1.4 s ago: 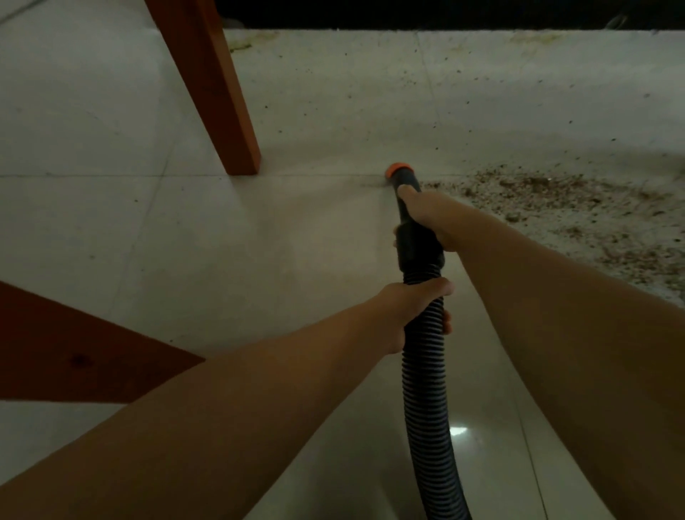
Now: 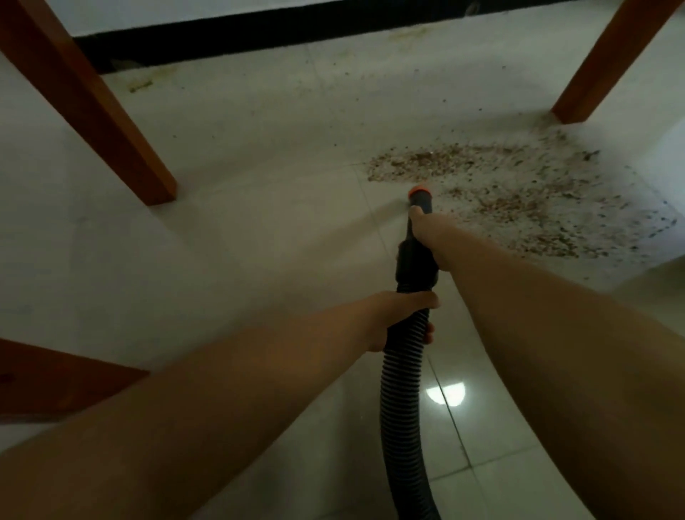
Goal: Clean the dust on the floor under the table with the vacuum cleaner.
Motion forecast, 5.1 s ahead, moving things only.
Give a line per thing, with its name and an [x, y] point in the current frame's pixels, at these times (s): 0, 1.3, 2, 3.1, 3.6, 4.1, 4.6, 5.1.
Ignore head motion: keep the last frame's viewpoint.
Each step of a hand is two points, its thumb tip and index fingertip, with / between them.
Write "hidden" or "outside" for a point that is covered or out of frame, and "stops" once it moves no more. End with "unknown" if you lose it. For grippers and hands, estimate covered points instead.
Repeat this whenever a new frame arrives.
black vacuum hose with orange-tipped nozzle: [415, 279] [541, 379] [465, 362] [545, 325] [468, 299] [523, 326] [477, 348] [429, 318]
left hand: [443, 309]/[432, 319] [562, 430]/[546, 432] [500, 420]/[487, 422] [581, 369]/[565, 372] [506, 331]/[498, 340] [560, 369]/[544, 372] [517, 396]/[503, 399] [468, 360]/[457, 364]
right hand: [413, 207]/[410, 239] [582, 307]/[569, 332] [456, 270]/[457, 299] [554, 246]/[539, 279] [457, 220]/[454, 250] [536, 249]/[528, 278] [452, 258]/[452, 288] [404, 236]/[407, 264]

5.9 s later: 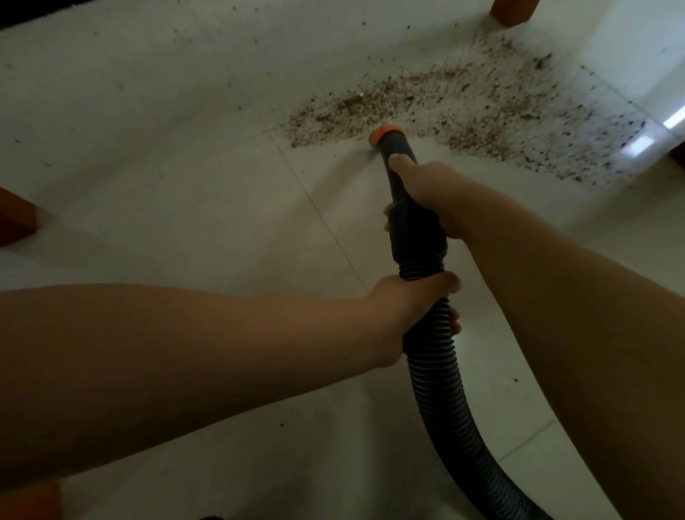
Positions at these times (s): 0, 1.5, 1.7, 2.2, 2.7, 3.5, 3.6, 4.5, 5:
black vacuum hose with orange-tipped nozzle: [420, 253] [410, 184] [412, 167] [363, 192] [401, 146] [315, 171] [322, 160] [229, 168] [268, 193]
left hand: [463, 287]/[454, 296] [442, 203]/[433, 212] [443, 183]/[435, 193] [404, 204]/[400, 212] [433, 156]/[426, 167] [352, 176]/[352, 190] [353, 164]/[351, 177] [270, 165]/[270, 176] [303, 206]/[301, 217]
right hand: [387, 157]/[394, 189] [379, 106]/[387, 140] [381, 88]/[391, 127] [312, 122]/[328, 155] [363, 78]/[375, 108] [258, 111]/[281, 142] [272, 96]/[294, 130] [154, 123]/[188, 148] [227, 123]/[248, 152]

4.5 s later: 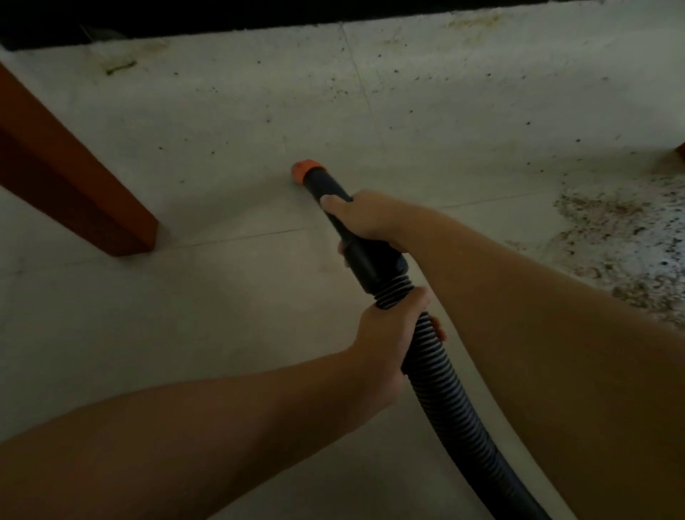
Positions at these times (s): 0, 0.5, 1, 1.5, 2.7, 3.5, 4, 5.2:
black vacuum hose with orange-tipped nozzle: [383, 273] [423, 321] [565, 407] [585, 440] [651, 440] outside outside outside
left hand: [439, 294]/[434, 305] [473, 365]/[464, 375] [622, 485]/[602, 490] outside outside outside outside outside
right hand: [319, 200]/[338, 227] [396, 224]/[402, 255] [565, 289]/[549, 324] [575, 310]/[550, 337] [676, 327]/[658, 365] outside outside outside

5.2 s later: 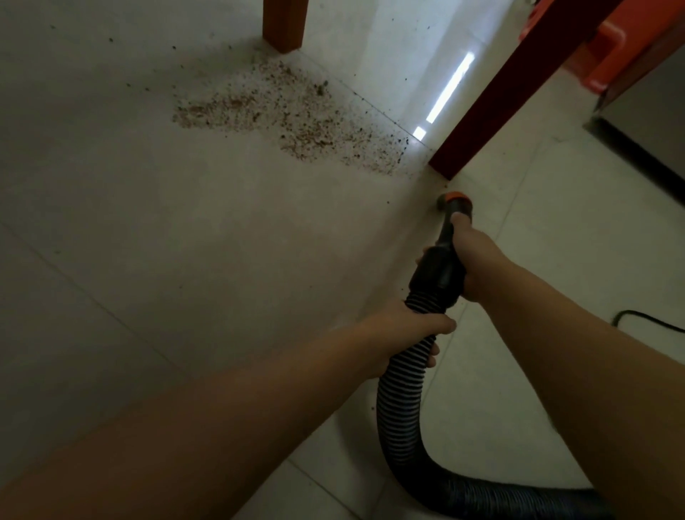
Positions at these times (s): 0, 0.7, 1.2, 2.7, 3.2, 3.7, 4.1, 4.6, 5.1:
black vacuum hose with orange-tipped nozzle: [432, 287] [454, 324] [438, 245] [369, 241] [330, 224] [263, 217] [224, 180] [316, 188] [212, 191]
left hand: [458, 324]/[444, 328] [482, 372]/[469, 369] [461, 270]/[448, 277] [409, 262]/[402, 272] [361, 251]/[351, 261] [289, 242]/[281, 252] [255, 196]/[249, 208] [334, 205]/[325, 213] [256, 206]/[250, 216]
right hand: [447, 212]/[443, 242] [463, 244]/[454, 274] [440, 171]/[439, 204] [328, 161]/[344, 186] [310, 142]/[319, 168] [232, 132]/[251, 159] [185, 99]/[204, 133] [303, 114]/[317, 146] [158, 107]/[181, 143]

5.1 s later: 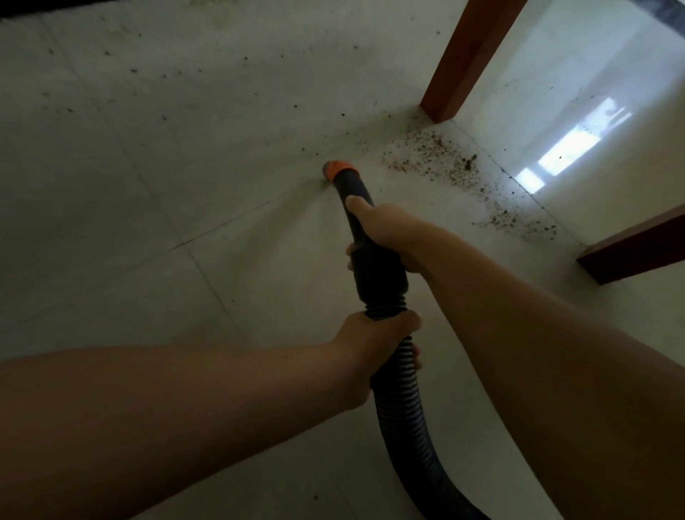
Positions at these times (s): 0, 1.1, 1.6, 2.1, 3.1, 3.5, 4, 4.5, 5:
black vacuum hose with orange-tipped nozzle: [382, 291] [405, 352] [375, 266] [395, 208] [402, 178] [410, 194] [442, 214] [429, 229] [402, 244]
left hand: [425, 321]/[418, 330] [448, 398]/[443, 410] [413, 287]/[407, 298] [428, 225]/[420, 235] [429, 199]/[421, 210] [436, 212]/[428, 224] [468, 238]/[457, 245] [459, 258]/[449, 265] [439, 274]/[432, 279]
right hand: [348, 201]/[359, 235] [381, 250]/[388, 286] [337, 182]/[352, 210] [366, 137]/[379, 166] [393, 106]/[398, 135] [410, 125]/[409, 154] [447, 149]/[445, 176] [418, 155]/[419, 184] [372, 166]/[376, 197]

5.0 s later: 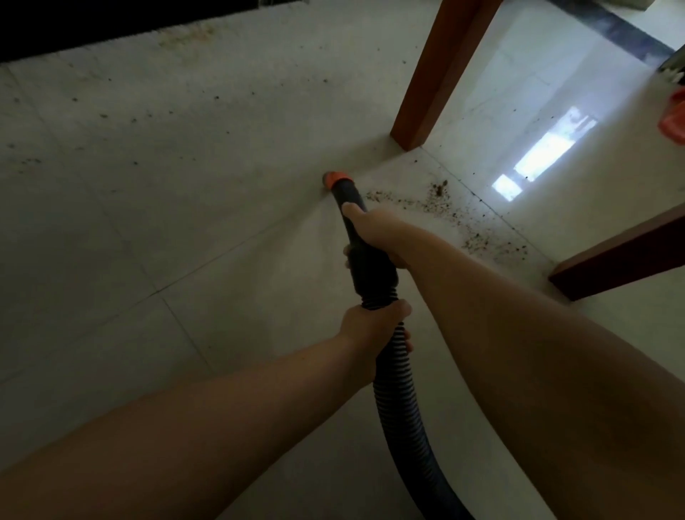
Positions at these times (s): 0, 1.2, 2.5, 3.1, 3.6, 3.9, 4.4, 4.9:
black vacuum hose with orange-tipped nozzle: [376, 282] [429, 332] [501, 362] [448, 322] [521, 335] [490, 316] [521, 334] [535, 318]
left hand: [412, 312]/[406, 317] [459, 375]/[446, 383] [535, 413]/[518, 410] [484, 363]/[472, 367] [552, 372]/[534, 373] [521, 352]/[509, 354] [548, 371]/[531, 371] [563, 351]/[549, 354]
right hand: [342, 206]/[350, 235] [426, 248]/[422, 278] [491, 272]/[482, 304] [447, 237]/[443, 272] [531, 260]/[529, 291] [488, 237]/[487, 265] [549, 268]/[546, 294] [550, 249]/[550, 278]

